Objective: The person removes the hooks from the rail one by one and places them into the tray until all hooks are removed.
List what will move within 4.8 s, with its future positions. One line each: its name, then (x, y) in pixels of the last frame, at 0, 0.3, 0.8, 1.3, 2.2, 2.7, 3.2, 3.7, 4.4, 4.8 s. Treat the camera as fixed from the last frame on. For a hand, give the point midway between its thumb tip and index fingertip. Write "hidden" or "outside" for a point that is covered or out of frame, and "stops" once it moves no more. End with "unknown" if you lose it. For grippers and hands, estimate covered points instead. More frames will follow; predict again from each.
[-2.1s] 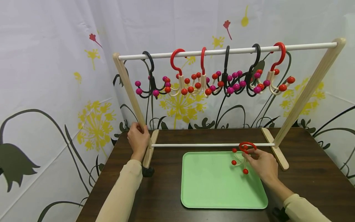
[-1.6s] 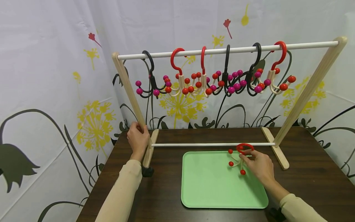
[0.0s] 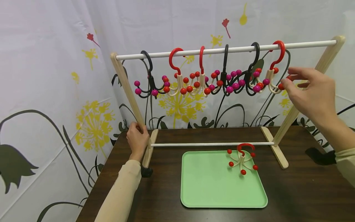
red and cream multi-prong hook: (270, 74) (270, 74) (270, 74) (271, 74) (286, 66) (297, 66) (304, 106) (275, 171) (254, 184) (251, 182)
right hand: (275, 75) (265, 69) (261, 72) (263, 71) (277, 64) (292, 64) (297, 105) (266, 165) (247, 180) (245, 176)

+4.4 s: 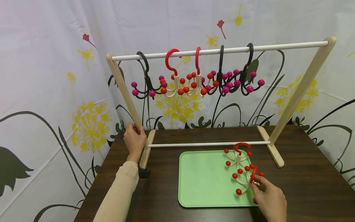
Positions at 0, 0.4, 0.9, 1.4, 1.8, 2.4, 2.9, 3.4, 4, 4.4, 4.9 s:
black hook with magenta balls: (243, 75) (243, 75) (243, 75) (243, 75) (243, 75) (243, 75) (243, 74) (244, 75) (252, 67) (265, 67) (273, 99)
right hand: (243, 179) (241, 175) (239, 174) (252, 170) (264, 133) (249, 70) (236, 76) (236, 78) (245, 72) (256, 67) (263, 98)

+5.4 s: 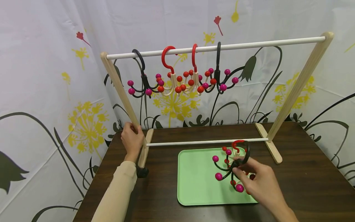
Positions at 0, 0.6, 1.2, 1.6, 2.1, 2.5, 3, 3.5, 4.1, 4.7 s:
black hook with magenta balls: (235, 165) (226, 181) stops
black hook with magenta balls: (217, 74) (217, 74) (217, 74) (217, 74) (217, 74) (217, 74) (217, 74) (217, 74) (218, 73) (224, 65)
right hand: (226, 164) (217, 181) (219, 182) (220, 181) (221, 180) (233, 181) (231, 139) (217, 76) (208, 75) (215, 67)

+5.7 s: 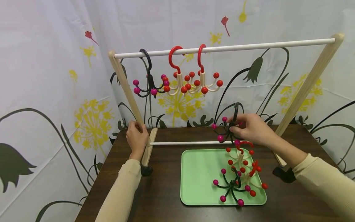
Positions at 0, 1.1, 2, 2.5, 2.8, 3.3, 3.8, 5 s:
black hook with magenta balls: (232, 126) (218, 162) (218, 168) stops
red and cream multi-prong hook: (202, 77) (202, 77) (202, 77) (202, 77) (202, 77) (202, 77) (202, 77) (213, 72)
right hand: (221, 127) (209, 161) (211, 165) (213, 165) (219, 161) (212, 114) (201, 71) (203, 71)

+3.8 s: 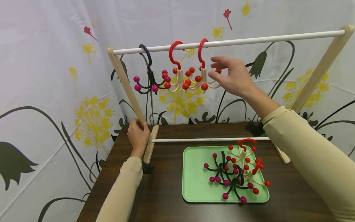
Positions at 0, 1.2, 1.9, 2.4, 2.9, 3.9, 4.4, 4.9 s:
red and cream multi-prong hook: (204, 73) (215, 68) (221, 96) (216, 135) (216, 144) (215, 148) (216, 150) (216, 154)
right hand: (202, 67) (204, 67) (213, 96) (207, 134) (207, 142) (207, 146) (210, 148) (215, 149)

